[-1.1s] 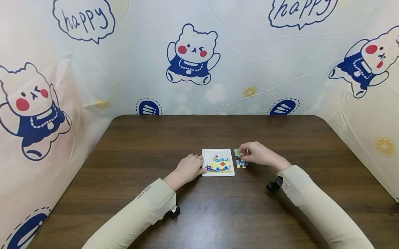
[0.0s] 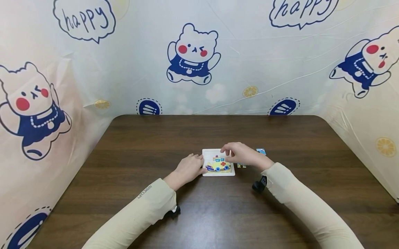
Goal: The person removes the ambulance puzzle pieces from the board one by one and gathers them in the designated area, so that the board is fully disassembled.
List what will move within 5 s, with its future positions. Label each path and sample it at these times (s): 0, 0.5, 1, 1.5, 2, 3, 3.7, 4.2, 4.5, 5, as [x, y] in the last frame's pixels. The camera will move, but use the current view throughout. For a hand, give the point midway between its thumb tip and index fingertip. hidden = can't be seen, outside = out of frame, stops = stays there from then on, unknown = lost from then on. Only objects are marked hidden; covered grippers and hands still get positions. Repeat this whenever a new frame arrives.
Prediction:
puzzle piece with ambulance window and siren: [218, 160] [218, 160] [218, 160] [218, 160] [218, 160] [218, 159] [228, 155] [237, 154] [244, 155] [252, 160]
right hand: [217, 157] [212, 162] [211, 162] [212, 162] [213, 159] [214, 156] [224, 152] [234, 151] [240, 152] [248, 156]

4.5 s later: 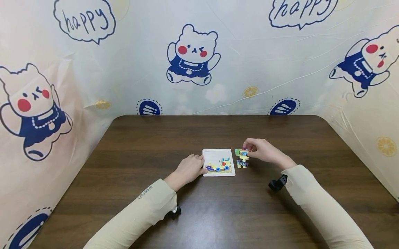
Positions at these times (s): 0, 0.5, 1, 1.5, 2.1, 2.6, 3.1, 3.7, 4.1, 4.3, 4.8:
puzzle piece with ambulance window and siren: [244, 155] [252, 160] [253, 164] stops
right hand: [240, 152] [248, 157] [249, 160] [249, 160] [243, 156] [232, 155] [223, 160] [220, 163] stops

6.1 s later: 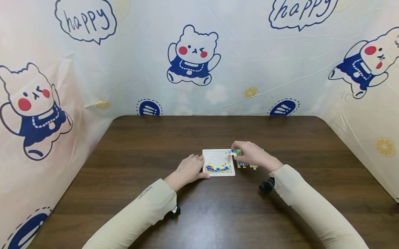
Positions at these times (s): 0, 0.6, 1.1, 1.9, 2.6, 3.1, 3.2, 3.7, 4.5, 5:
puzzle piece with red cross: [231, 154] [244, 151] [255, 154] [264, 162] stops
right hand: [228, 155] [240, 152] [252, 154] [261, 163] [261, 164] [260, 162] [259, 161] [252, 156] [231, 157] [223, 159]

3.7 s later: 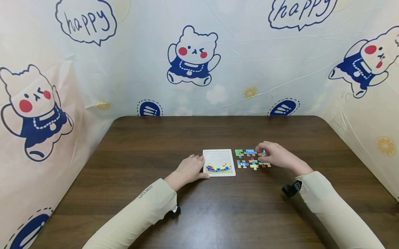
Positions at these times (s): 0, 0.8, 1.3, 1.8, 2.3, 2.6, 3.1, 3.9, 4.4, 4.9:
right hand: [252, 156] [231, 157] [223, 159] [215, 164] [209, 168] [206, 170] [205, 171] [207, 166] stops

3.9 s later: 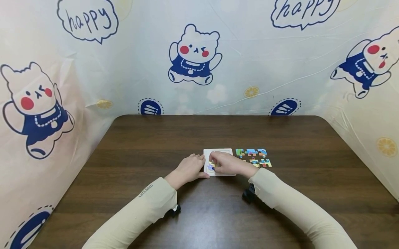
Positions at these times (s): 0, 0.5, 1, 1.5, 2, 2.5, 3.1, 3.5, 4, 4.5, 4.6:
yellow corner puzzle piece with blue bumper: [211, 167] [211, 167] [212, 166] [219, 163] [230, 161] [239, 163] [247, 174] [246, 178] stops
right hand: [208, 166] [206, 165] [208, 164] [214, 160] [225, 159] [235, 161] [243, 170] [242, 174] stops

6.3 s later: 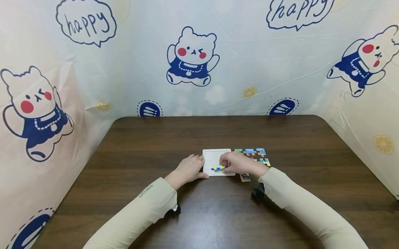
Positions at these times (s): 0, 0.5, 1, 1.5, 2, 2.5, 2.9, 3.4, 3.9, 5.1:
yellow puzzle piece with blue wheel: [218, 169] [218, 168] [218, 167] [219, 167] [221, 165] [231, 163] [240, 164] [251, 169] [258, 174] [257, 176]
right hand: [216, 170] [216, 170] [217, 168] [216, 167] [220, 165] [230, 162] [238, 163] [248, 168] [256, 172] [255, 174]

